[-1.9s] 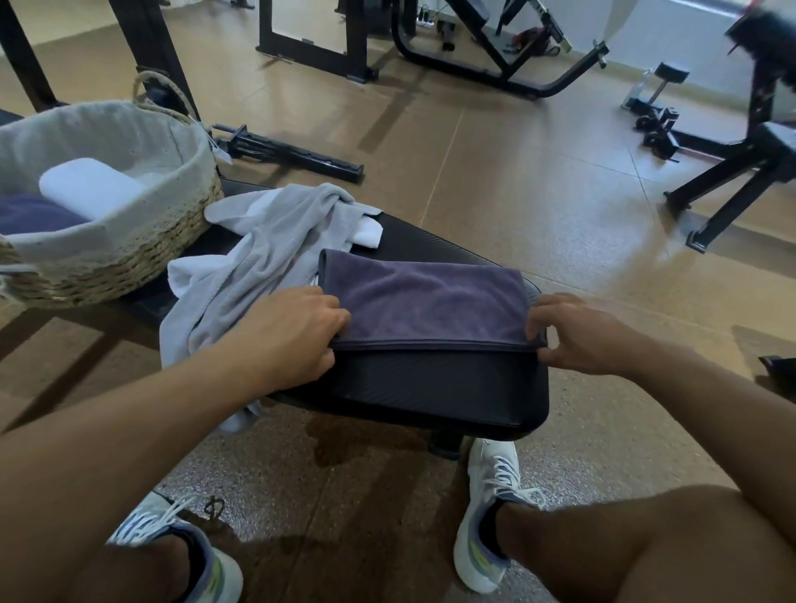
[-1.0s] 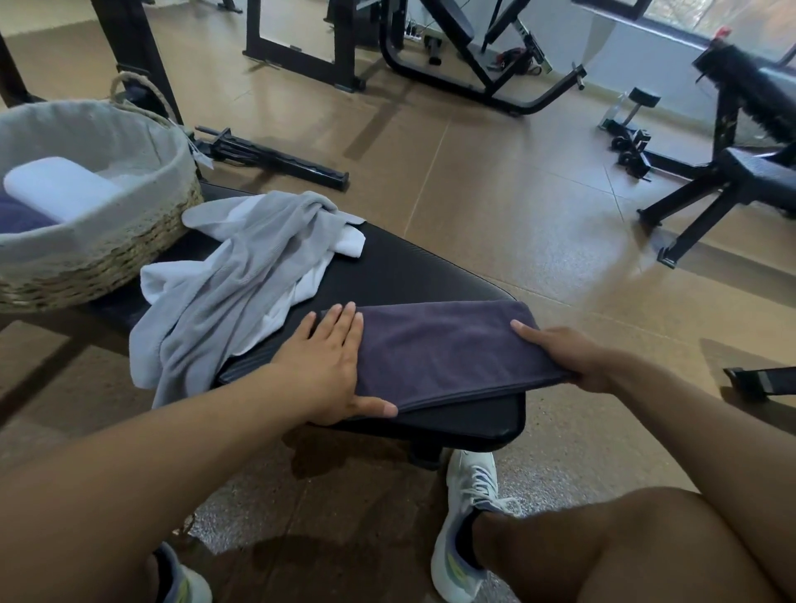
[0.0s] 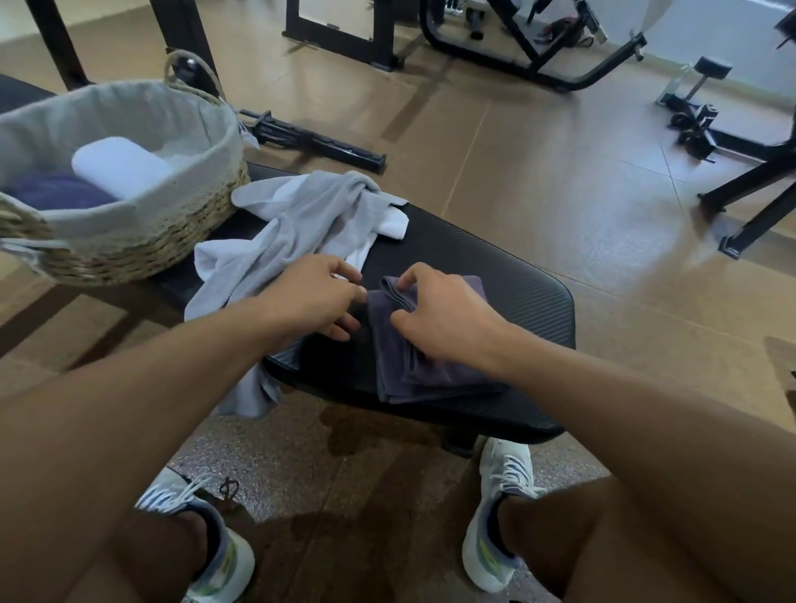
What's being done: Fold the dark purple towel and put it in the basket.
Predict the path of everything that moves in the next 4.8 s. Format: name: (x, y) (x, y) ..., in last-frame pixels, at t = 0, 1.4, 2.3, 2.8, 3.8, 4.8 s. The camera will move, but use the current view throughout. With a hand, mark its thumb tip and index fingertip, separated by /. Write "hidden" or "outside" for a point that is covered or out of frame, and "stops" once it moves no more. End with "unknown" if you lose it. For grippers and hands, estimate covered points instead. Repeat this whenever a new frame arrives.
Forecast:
dark purple towel: (429, 354) (430, 344) (434, 339) (410, 318) (411, 338) (389, 305)
left hand: (362, 293)/(361, 282) (396, 373)/(371, 281) (392, 338)/(391, 310) (349, 305)/(362, 293) (381, 356)/(373, 327) (404, 277)/(395, 257)
right hand: (401, 309)/(401, 283) (429, 297)/(435, 269) (441, 323)/(436, 285) (453, 306)/(448, 291) (440, 363)/(445, 332) (400, 299)/(407, 243)

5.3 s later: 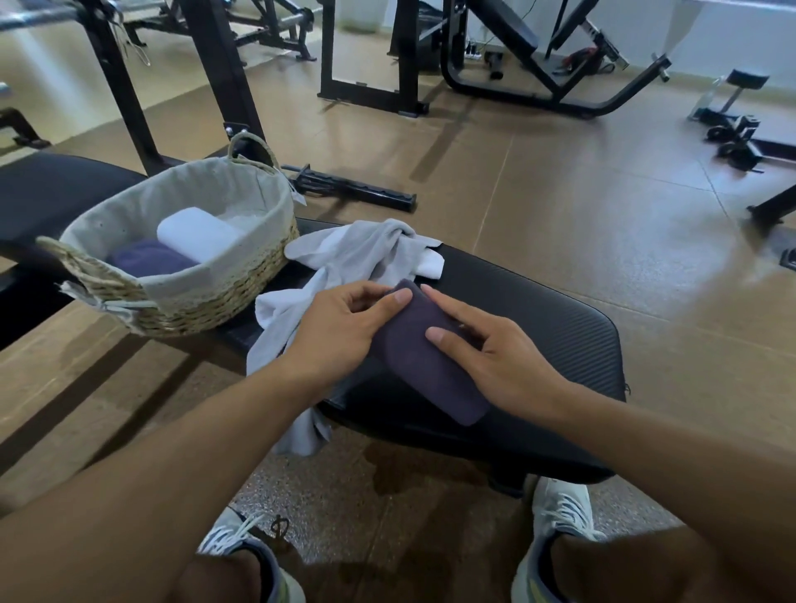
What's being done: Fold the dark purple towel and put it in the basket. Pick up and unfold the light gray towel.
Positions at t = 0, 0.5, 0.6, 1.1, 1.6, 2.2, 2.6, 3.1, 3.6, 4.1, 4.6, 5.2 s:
dark purple towel: (425, 354) (354, 316) (335, 306) (214, 183) (228, 207) (220, 209) (222, 210) (229, 208) stops
light gray towel: (342, 267) (342, 267) (342, 267) (342, 267) (342, 267) (342, 267) (342, 267) (342, 267) (293, 317) (333, 310) (400, 311) (427, 356)
left hand: (405, 295)/(406, 301) (302, 235)/(304, 240) (262, 228)/(264, 224) (258, 268)/(230, 238) (250, 273)/(228, 244) (254, 273)/(232, 250) (256, 275)/(238, 258) (276, 247)/(273, 242) (325, 317)/(313, 311) (366, 276)/(368, 285) (278, 223)/(264, 233) (252, 302)/(257, 312)
right hand: (432, 330)/(424, 280) (357, 287)/(350, 254) (335, 280)/(327, 250) (203, 156)/(204, 148) (242, 195)/(238, 187) (248, 229)/(244, 214) (254, 219)/(257, 225) (331, 272)/(317, 266) (355, 294)/(345, 293) (385, 271)/(385, 265) (544, 218)/(568, 229) (586, 284)/(590, 294)

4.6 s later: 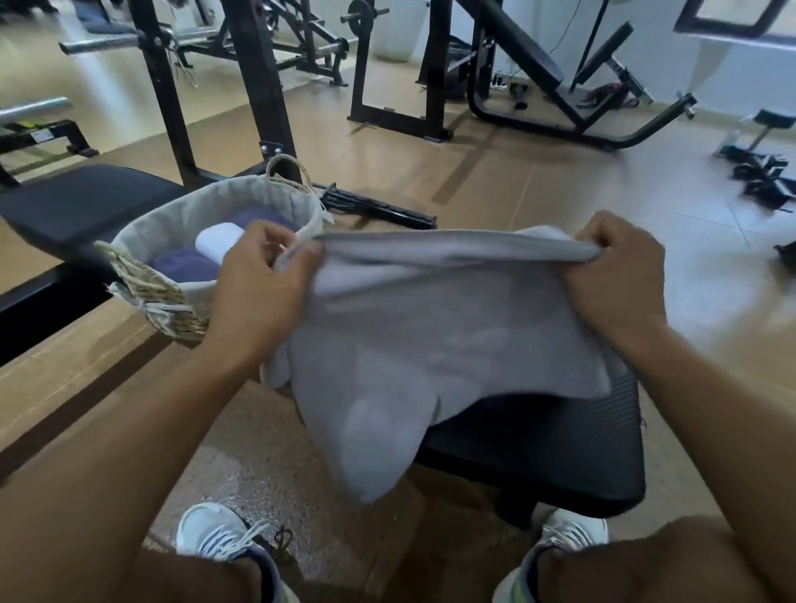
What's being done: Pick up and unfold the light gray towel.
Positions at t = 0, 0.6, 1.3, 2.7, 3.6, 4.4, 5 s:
light gray towel: (429, 329) (445, 374) (424, 375) (438, 394) (459, 400) (467, 405) (387, 391)
left hand: (313, 240)/(299, 249) (279, 312)/(283, 322) (295, 265)/(303, 276) (406, 313)/(431, 320) (414, 332)/(447, 347) (443, 366)/(457, 348) (298, 268)/(302, 293)
right hand: (564, 249)/(587, 260) (603, 314)/(608, 324) (558, 307)/(546, 313) (440, 327)/(425, 318) (430, 357)/(437, 350) (420, 352)/(437, 344) (420, 416)/(439, 389)

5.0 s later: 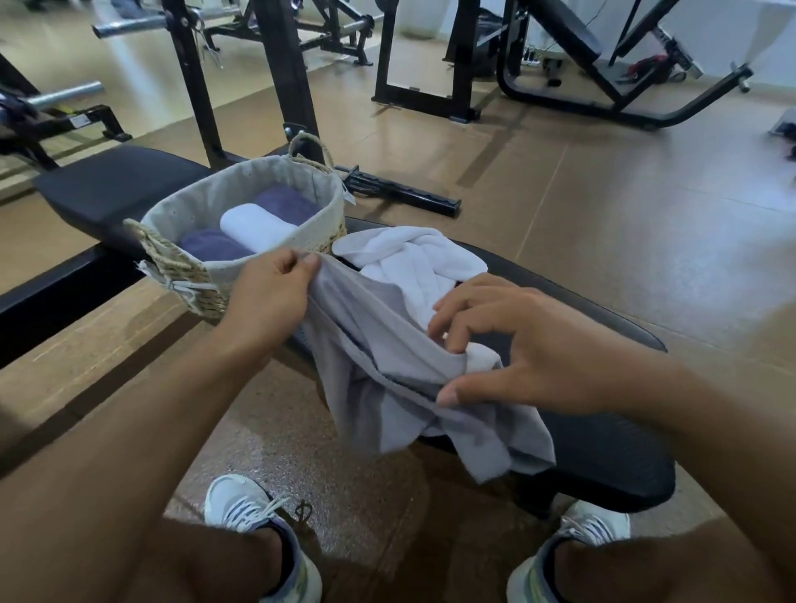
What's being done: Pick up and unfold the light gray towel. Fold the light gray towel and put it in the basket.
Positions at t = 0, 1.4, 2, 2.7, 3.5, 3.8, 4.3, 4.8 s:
light gray towel: (404, 373) (490, 425) (541, 389) (527, 379) (530, 358) (522, 365) (513, 369) (515, 368)
left hand: (317, 247)/(322, 273) (360, 279)/(366, 288) (455, 250)/(461, 258) (499, 333)/(504, 292) (482, 387)/(478, 335) (486, 400)/(478, 340) (619, 545)/(650, 465) (631, 515)/(645, 471)
right hand: (438, 399)/(458, 373) (608, 339)/(664, 330) (654, 295)/(668, 296) (553, 320)/(558, 287) (492, 437)/(495, 373) (525, 377)/(514, 358) (629, 312)/(629, 330) (632, 316)/(632, 325)

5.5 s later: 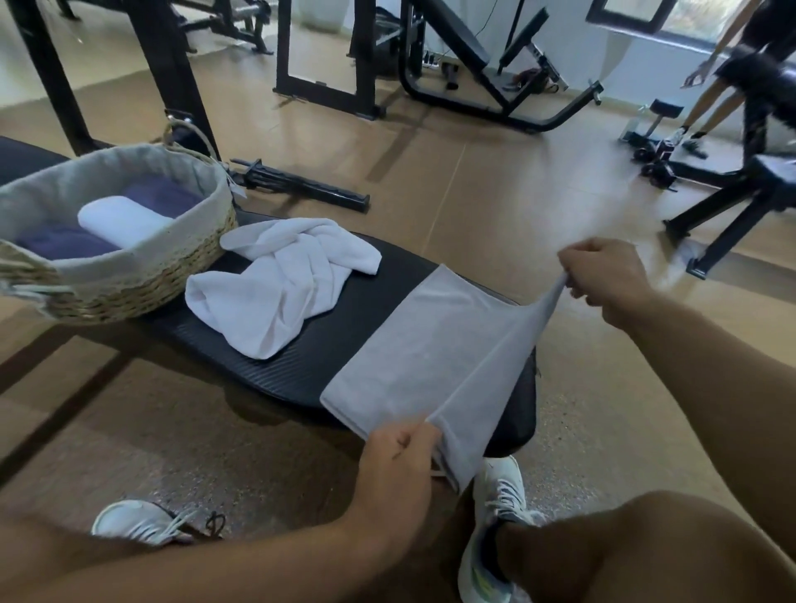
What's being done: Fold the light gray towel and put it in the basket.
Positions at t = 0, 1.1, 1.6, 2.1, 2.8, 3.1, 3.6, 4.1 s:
light gray towel: (442, 367) (413, 365) (415, 366) (431, 352) (435, 347) (395, 356) (376, 371) (368, 357)
left hand: (446, 425)/(437, 459) (343, 383)/(321, 378) (331, 368)/(313, 368) (316, 323)/(325, 296) (420, 380)/(382, 313) (356, 297)/(356, 286) (305, 311)/(320, 315) (319, 321)/(320, 306)
right hand: (565, 260)/(559, 264) (445, 279)/(448, 271) (462, 304)/(460, 308) (498, 291)/(497, 309) (497, 279)/(500, 297) (400, 281)/(418, 288) (314, 322)/(331, 325) (318, 389)/(341, 319)

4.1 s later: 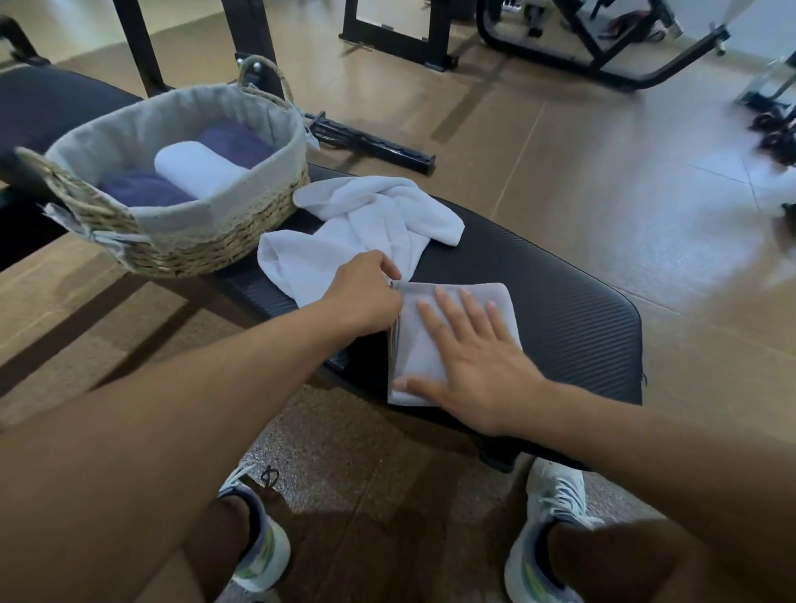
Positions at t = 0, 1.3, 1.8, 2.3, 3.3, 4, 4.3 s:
light gray towel: (450, 342) (477, 333) (462, 325) (469, 340) (484, 332) (355, 254) (230, 184)
left hand: (397, 296)/(399, 279) (442, 329)/(423, 295) (401, 299)/(421, 288) (439, 340)/(430, 306) (491, 290)/(459, 289) (320, 169)/(318, 215) (138, 131)/(98, 106)
right hand: (398, 375)/(422, 296) (510, 322)/(500, 282) (498, 326)/(495, 303) (494, 351)/(494, 308) (473, 321)/(495, 247) (365, 226)/(353, 205) (233, 157)/(226, 151)

